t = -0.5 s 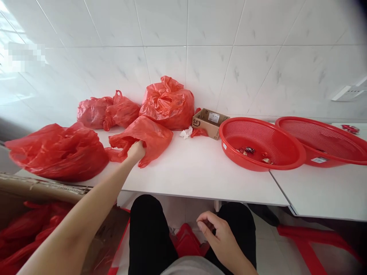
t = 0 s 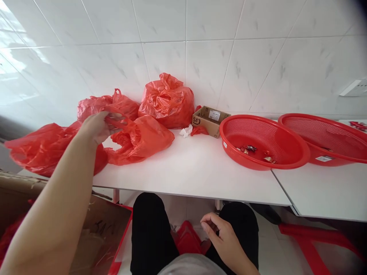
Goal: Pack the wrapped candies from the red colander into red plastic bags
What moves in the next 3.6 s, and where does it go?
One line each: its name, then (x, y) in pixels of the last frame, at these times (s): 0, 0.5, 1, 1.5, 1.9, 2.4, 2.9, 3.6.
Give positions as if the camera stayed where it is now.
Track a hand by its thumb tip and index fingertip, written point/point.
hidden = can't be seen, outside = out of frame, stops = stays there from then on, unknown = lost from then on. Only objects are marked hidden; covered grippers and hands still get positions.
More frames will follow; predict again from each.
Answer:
empty red plastic bag: (119, 125) (48, 139) (165, 175) (193, 175) (202, 185) (197, 184) (206, 194) (204, 192)
left hand: (108, 111)/(115, 115) (43, 139)/(42, 115) (157, 185)/(156, 158) (173, 182)/(161, 159) (191, 193)/(176, 163) (183, 180)/(160, 156) (187, 187)/(165, 158) (180, 185)/(164, 162)
right hand: (204, 222)/(203, 231) (195, 213)/(194, 220) (190, 184)/(187, 169) (228, 191)/(228, 164) (202, 189)/(195, 183) (227, 200)/(211, 183) (260, 158)/(252, 148) (253, 155)/(253, 153)

